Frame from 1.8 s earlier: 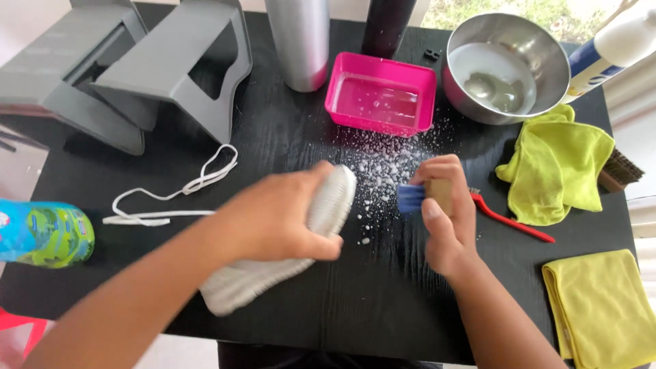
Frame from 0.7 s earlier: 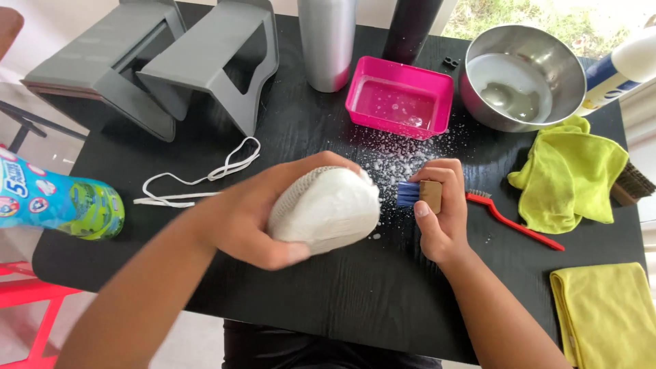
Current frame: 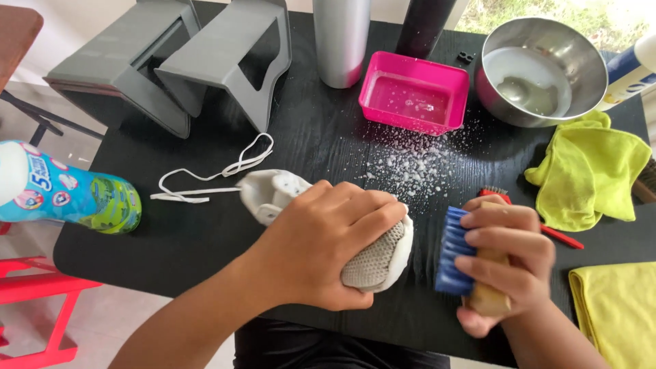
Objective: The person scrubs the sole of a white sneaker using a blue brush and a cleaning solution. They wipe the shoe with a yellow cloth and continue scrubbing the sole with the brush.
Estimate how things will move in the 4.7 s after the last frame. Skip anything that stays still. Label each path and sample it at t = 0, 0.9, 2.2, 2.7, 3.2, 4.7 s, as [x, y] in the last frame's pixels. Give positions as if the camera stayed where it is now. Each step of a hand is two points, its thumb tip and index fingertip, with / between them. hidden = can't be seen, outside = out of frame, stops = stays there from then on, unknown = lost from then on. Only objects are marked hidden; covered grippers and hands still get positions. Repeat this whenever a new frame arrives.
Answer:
white sneaker: [328, 231] [295, 271] [286, 221] [285, 219] [288, 212] [283, 217]
wooden brush with blue bristles: [472, 256] [447, 226] [385, 252] [383, 232] [379, 248] [387, 215]
left hand: [372, 294]/[401, 213] [359, 214]/[356, 202] [309, 266]/[354, 199] [308, 265]/[353, 203] [309, 257]/[356, 197] [306, 263]/[347, 206]
right hand: [468, 317]/[462, 263] [447, 253]/[433, 216] [379, 296]/[378, 268] [375, 250]/[372, 237] [373, 283]/[369, 268] [376, 236]/[374, 224]

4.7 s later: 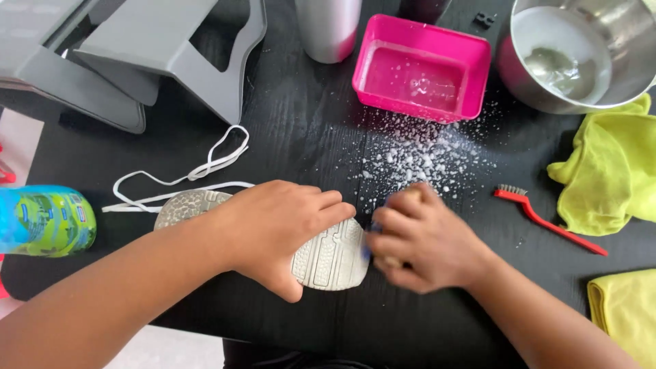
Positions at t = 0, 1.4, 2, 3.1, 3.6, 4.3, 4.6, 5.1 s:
white sneaker: [263, 239] [264, 240] [262, 239] [274, 228] stops
wooden brush with blue bristles: [390, 234] [390, 231] [377, 253] [392, 238] [389, 292] [390, 259] [393, 241] [380, 262]
left hand: [294, 293]/[341, 220] [300, 293]/[343, 220] [302, 292]/[344, 216] [312, 279]/[351, 209] [310, 282]/[363, 206] [310, 287]/[361, 209] stops
right hand: [377, 260]/[373, 244] [374, 258]/[377, 245] [371, 277]/[371, 274] [377, 259]/[381, 238] [375, 335]/[374, 296] [384, 304]/[376, 269] [378, 275]/[374, 251] [370, 330]/[363, 301]

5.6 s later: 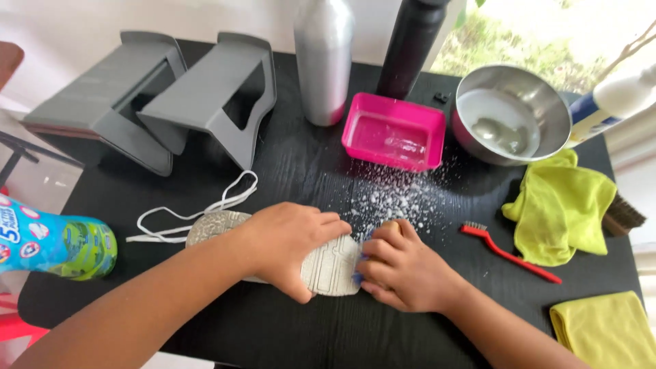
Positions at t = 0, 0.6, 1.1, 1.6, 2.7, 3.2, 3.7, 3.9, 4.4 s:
wooden brush with blue bristles: [371, 261] [370, 264] [382, 242] [367, 275] [422, 229] [380, 266] [370, 284] [379, 266] [370, 281]
right hand: [361, 286]/[359, 268] [359, 308]/[356, 292] [364, 277]/[363, 261] [360, 326]/[353, 311] [459, 192]/[419, 217] [374, 311]/[364, 255] [367, 327]/[356, 272] [372, 302]/[372, 251] [366, 327]/[372, 265]

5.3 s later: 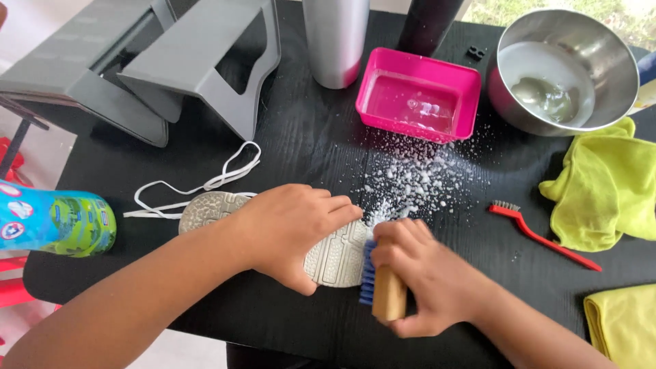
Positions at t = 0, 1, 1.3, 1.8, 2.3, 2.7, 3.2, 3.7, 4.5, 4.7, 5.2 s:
wooden brush with blue bristles: [383, 279] [381, 275] [381, 278] [390, 241] [375, 281] [385, 252] [379, 278] [380, 263] [388, 242] [384, 272] [386, 243]
left hand: [313, 288]/[358, 216] [312, 287]/[356, 213] [312, 287]/[356, 213] [309, 286]/[355, 216] [307, 289]/[359, 201] [309, 291]/[350, 219] [307, 288]/[350, 216] [308, 287]/[353, 212] stops
right hand: [386, 322]/[375, 266] [382, 322]/[373, 264] [379, 321]/[370, 263] [388, 278]/[388, 224] [374, 332]/[364, 271] [381, 291]/[381, 234] [380, 325]/[374, 266] [384, 305]/[374, 247] [388, 279]/[378, 221] [386, 319]/[369, 256] [385, 277]/[376, 223]

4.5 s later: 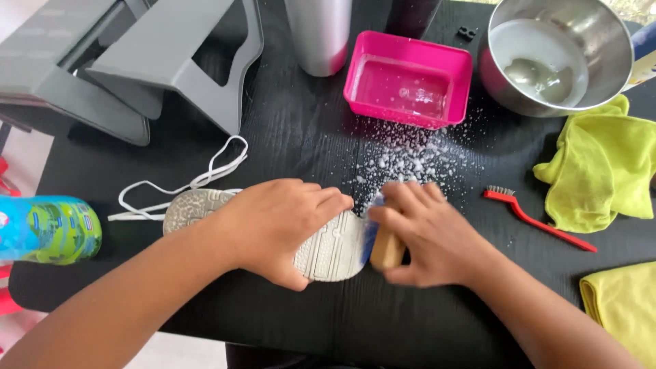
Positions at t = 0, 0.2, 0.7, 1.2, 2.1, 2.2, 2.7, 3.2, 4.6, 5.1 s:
wooden brush with blue bristles: [383, 236] [380, 267] [382, 237] [387, 235] [373, 274] [380, 240] [391, 240] [378, 274] [388, 254] [376, 266]
right hand: [385, 273]/[373, 215] [385, 315]/[364, 252] [382, 272]/[371, 217] [389, 266]/[379, 211] [371, 327]/[357, 263] [375, 270]/[369, 217] [390, 276]/[381, 207] [378, 323]/[358, 253] [378, 290]/[374, 223] [368, 304]/[360, 246]

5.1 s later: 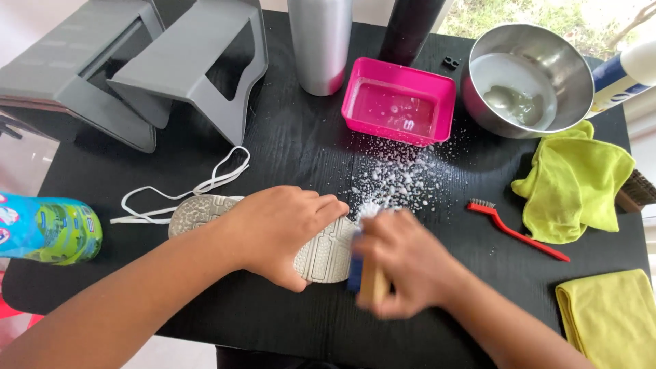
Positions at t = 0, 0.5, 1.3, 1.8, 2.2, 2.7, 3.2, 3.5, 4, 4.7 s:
white sneaker: [263, 238] [267, 236] [267, 235] [267, 234] [266, 236] [329, 255] [330, 261] [342, 249] [434, 240] [346, 286]
wooden brush with blue bristles: [368, 269] [379, 238] [377, 236] [379, 245] [397, 220] [435, 268] [449, 262] [458, 265] [458, 265] hidden
crumpled yellow-green cloth: [572, 181] [572, 181] [572, 181] [572, 181] [572, 181] [572, 181] [572, 181] [572, 181] [563, 185] [442, 304]
left hand: [302, 287]/[340, 215] [304, 283]/[343, 209] [303, 282]/[343, 210] [303, 281]/[342, 207] [299, 283]/[338, 208] [347, 297]/[302, 251] [354, 313]/[309, 289] [359, 299]/[332, 271] [440, 283]/[419, 210] [451, 361]/[406, 297]
right hand: [360, 305]/[353, 249] [364, 265]/[370, 214] [364, 263]/[374, 209] [370, 278]/[373, 220] [380, 251]/[401, 191] [424, 299]/[468, 251] [425, 294]/[479, 247] [534, 237]/[583, 192] [573, 190]/[597, 185] [480, 365]/[479, 290]

